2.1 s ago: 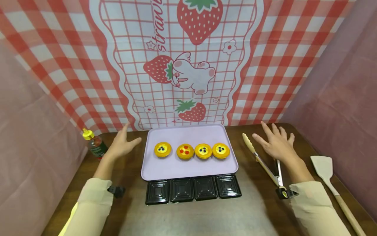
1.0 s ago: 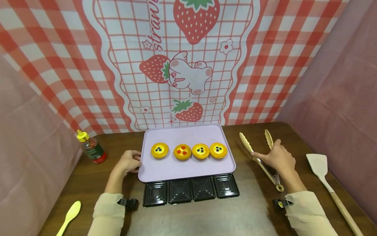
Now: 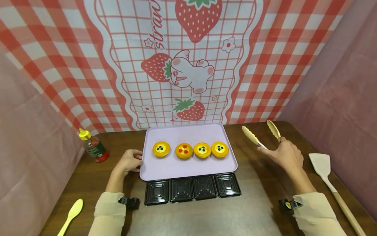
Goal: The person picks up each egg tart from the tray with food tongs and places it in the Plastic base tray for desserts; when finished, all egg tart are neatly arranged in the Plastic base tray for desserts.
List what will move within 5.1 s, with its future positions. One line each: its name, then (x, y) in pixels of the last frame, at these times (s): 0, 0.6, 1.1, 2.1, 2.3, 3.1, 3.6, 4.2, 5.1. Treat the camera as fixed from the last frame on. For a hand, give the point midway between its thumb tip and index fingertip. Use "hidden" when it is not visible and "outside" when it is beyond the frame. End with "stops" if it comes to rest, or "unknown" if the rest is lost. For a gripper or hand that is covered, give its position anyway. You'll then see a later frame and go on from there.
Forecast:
metal food tongs with cream tips: (273, 149) (253, 151) (244, 156) (246, 157) (250, 160) (259, 181) (258, 185) (259, 183) (250, 159)
egg tart with blueberries: (220, 149) (220, 149) (220, 149) (222, 149) (225, 152) (229, 176) (227, 181) stops
right hand: (268, 145) (249, 151) (240, 155) (243, 157) (248, 160) (256, 181) (253, 185) (255, 182) (246, 157)

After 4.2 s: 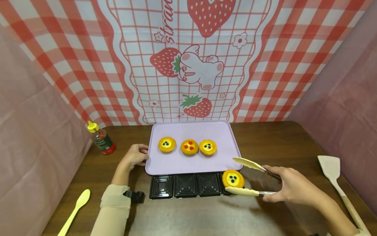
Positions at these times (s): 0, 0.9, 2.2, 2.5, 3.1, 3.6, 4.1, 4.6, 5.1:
metal food tongs with cream tips: (266, 184) (259, 158) (230, 150) (230, 150) (230, 149) (239, 148) (243, 161) (242, 173) (237, 179)
egg tart with blueberries: (207, 147) (207, 147) (207, 147) (208, 147) (208, 147) (211, 144) (211, 157) (209, 173) (208, 181)
right hand: (262, 182) (254, 157) (229, 151) (228, 151) (228, 151) (233, 148) (238, 160) (236, 173) (232, 180)

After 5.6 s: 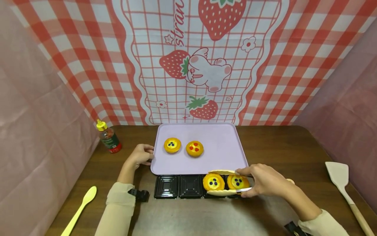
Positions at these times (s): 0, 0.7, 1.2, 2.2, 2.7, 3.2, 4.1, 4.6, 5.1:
metal food tongs with cream tips: (242, 182) (242, 179) (239, 166) (222, 145) (219, 149) (216, 150) (219, 147) (226, 147) (227, 154)
right hand: (238, 183) (237, 177) (236, 165) (217, 144) (216, 149) (213, 150) (216, 148) (222, 147) (222, 155)

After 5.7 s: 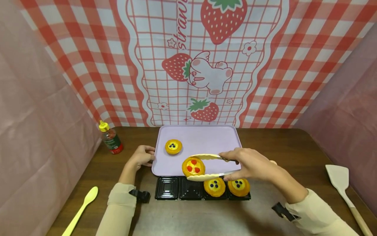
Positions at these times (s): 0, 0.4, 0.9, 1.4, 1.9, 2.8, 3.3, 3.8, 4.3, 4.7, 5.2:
metal food tongs with cream tips: (226, 167) (218, 176) (216, 180) (214, 179) (215, 176) (210, 149) (197, 135) (191, 142) (193, 145) stops
egg tart with red berries: (193, 167) (190, 180) (190, 185) stops
right hand: (220, 167) (215, 176) (213, 181) (212, 180) (213, 177) (207, 148) (195, 135) (188, 141) (190, 145) stops

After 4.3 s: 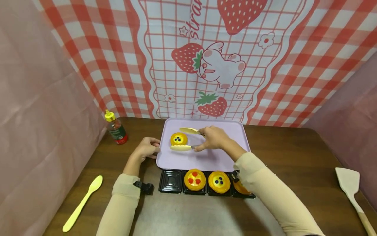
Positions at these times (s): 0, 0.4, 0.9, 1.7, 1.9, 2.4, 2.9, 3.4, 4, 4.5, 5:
metal food tongs with cream tips: (199, 140) (199, 140) (199, 140) (204, 150) (205, 156) (203, 167) (199, 173) (198, 175) (197, 176) (217, 162) (252, 153)
egg tart with blueberries: (178, 140) (179, 139) (179, 139) (181, 150) (179, 155) (174, 168) (172, 176) stops
right hand: (196, 141) (196, 142) (196, 141) (201, 152) (201, 158) (199, 168) (196, 174) (193, 177) (193, 176) (213, 160) (247, 149)

